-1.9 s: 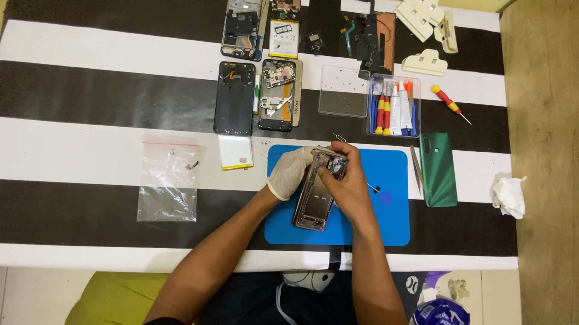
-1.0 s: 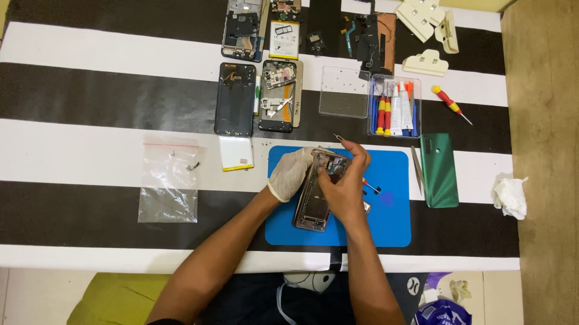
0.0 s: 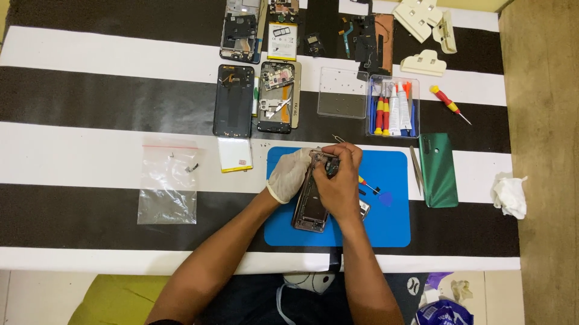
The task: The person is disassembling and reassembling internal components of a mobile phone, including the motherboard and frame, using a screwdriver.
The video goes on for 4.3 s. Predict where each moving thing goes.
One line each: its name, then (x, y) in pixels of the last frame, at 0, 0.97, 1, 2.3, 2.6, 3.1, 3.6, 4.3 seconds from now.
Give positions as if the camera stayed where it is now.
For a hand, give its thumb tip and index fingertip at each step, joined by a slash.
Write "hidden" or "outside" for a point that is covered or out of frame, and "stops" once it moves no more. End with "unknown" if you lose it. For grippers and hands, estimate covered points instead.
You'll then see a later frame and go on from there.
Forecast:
left hand: (311, 159)/(318, 153) (316, 156)/(325, 153) (316, 156)/(325, 155) (319, 151)/(327, 150) (313, 153)/(320, 153) (330, 158)/(333, 158) stops
right hand: (320, 167)/(325, 153) (327, 162)/(325, 147) (327, 161)/(325, 147) (371, 199)/(368, 194) (367, 199)/(363, 198) stops

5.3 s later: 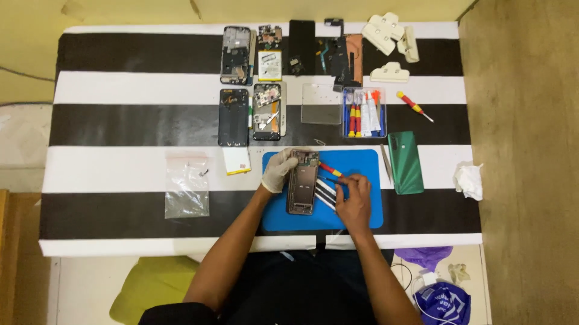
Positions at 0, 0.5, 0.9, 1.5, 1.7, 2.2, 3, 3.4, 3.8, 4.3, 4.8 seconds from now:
thin black screwdriver: (336, 181) (337, 181) (339, 181) (365, 170) (358, 177) (350, 180) (355, 179) (357, 181) hidden hidden hidden
left hand: (307, 156)/(309, 157) (308, 156)/(311, 152) (304, 157)/(307, 154) (300, 157)/(305, 153) (303, 156)/(307, 152) (301, 155)/(305, 152) (299, 155)/(302, 149) (298, 152)/(303, 144) (299, 156)/(308, 144) (300, 160)/(312, 144) (283, 149)/(307, 139)
right hand: (340, 184)/(340, 182) (338, 182)/(340, 183) (344, 183)/(345, 181) (375, 170)/(376, 171) (365, 172)/(369, 175) (346, 178)/(346, 178) (353, 180)/(351, 180) (354, 179)/(351, 180) (320, 187)/(313, 181) (315, 199)/(298, 188) (307, 196)/(295, 184)

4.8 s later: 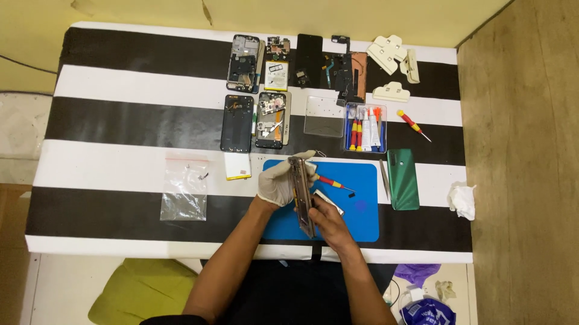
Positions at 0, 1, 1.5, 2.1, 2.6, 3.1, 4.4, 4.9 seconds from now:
left hand: (290, 160)/(313, 151) (276, 152)/(302, 146) (292, 167)/(295, 155) (289, 158)/(306, 159) (290, 157)/(310, 161) (297, 153)/(304, 158) (295, 161)/(306, 160) (297, 161)/(306, 159)
right hand: (311, 207)/(298, 194) (318, 203)/(306, 197) (300, 209)/(308, 199) (322, 203)/(321, 197) (378, 206)/(363, 206) (373, 204)/(354, 208) stops

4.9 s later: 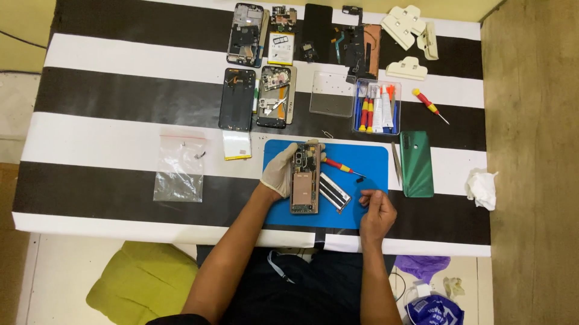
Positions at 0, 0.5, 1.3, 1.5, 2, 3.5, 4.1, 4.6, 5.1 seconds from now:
red and yellow screwdriver: (342, 167) (342, 167) (342, 167) (342, 167) (342, 167) (342, 167) (343, 158) (374, 167) (379, 169)
left hand: (301, 138)/(311, 139) (298, 140)/(316, 140) (300, 139)/(318, 142) (300, 139)/(313, 141) (303, 145)/(314, 145) (306, 145)/(319, 146) stops
right hand: (381, 188)/(361, 194) (379, 190)/(360, 195) (383, 191)/(363, 195) (380, 190)/(361, 195) (381, 192)/(361, 196) (348, 182)/(347, 181) (342, 164)/(343, 157) (372, 169)/(395, 158) (379, 170)/(404, 160)

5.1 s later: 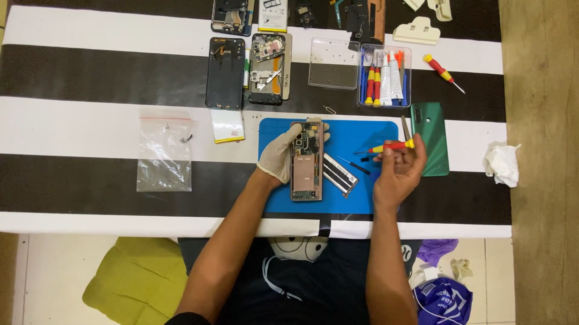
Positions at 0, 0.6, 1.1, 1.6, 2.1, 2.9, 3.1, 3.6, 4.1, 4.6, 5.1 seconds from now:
opened pink phone frame with motherboard: (307, 162) (309, 157) (319, 138) stops
red and yellow screwdriver: (389, 146) (380, 148) (381, 144) (382, 137) (388, 143) (391, 140) (392, 140) (397, 133) (378, 120) (360, 119) (354, 103)
left hand: (301, 119)/(320, 121) (309, 114)/(323, 115) (324, 96)/(341, 96) (326, 95)/(344, 95) (318, 97)/(336, 95) (311, 96)/(332, 92) (304, 92)/(330, 90) stops
right hand: (389, 148)/(418, 134) (367, 152)/(404, 135) (367, 149)/(407, 132) (369, 143)/(410, 126) (374, 148)/(414, 130) (383, 143)/(424, 128) (383, 143)/(425, 129) (385, 139)/(433, 121) (370, 125)/(409, 109) (364, 126)/(393, 105) (330, 142)/(335, 135)

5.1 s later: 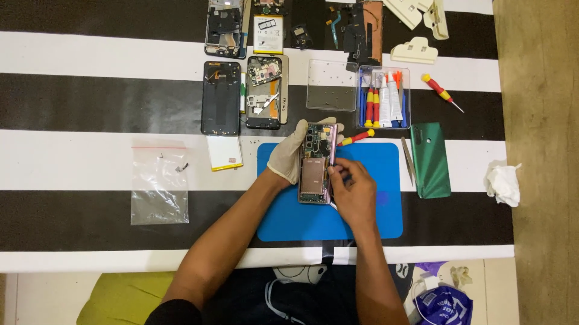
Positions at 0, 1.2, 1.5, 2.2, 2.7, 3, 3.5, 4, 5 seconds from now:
left hand: (306, 120)/(333, 117) (307, 119)/(335, 117) (305, 119)/(337, 117) (310, 122)/(340, 123) (312, 118)/(338, 123) (311, 124)/(341, 124) (312, 124)/(342, 123) (314, 126)/(344, 126) (324, 129)/(351, 128)
right hand: (331, 169)/(335, 161) (351, 169)/(354, 160) (326, 182)/(333, 169) (328, 179)/(329, 174) (326, 182)/(326, 177) (327, 183)/(331, 183) (332, 171)/(337, 163) stops

